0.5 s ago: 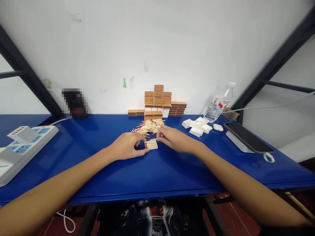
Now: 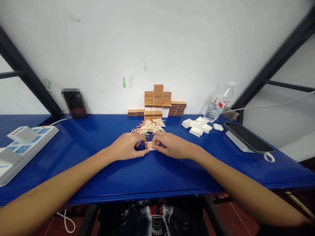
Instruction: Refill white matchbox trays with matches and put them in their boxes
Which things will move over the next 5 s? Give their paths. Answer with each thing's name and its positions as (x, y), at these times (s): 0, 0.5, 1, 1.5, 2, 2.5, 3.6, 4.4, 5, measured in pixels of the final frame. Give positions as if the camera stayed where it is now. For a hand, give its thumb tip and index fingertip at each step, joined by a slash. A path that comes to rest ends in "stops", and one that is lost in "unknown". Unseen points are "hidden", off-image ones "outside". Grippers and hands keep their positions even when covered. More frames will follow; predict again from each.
red-tipped wooden match: hidden hidden (158, 133) (160, 132) (152, 144) (151, 144) hidden hidden hidden
red-tipped wooden match: hidden hidden hidden hidden hidden hidden (159, 137) (160, 138) (152, 144)
right hand: (155, 146)/(156, 148) (165, 131)/(164, 132) (162, 133)/(159, 134) (163, 132)/(162, 133) (156, 145)/(155, 146) (154, 144)/(152, 146) (162, 137)/(164, 138) (163, 138)/(165, 140) (156, 146)/(156, 146)

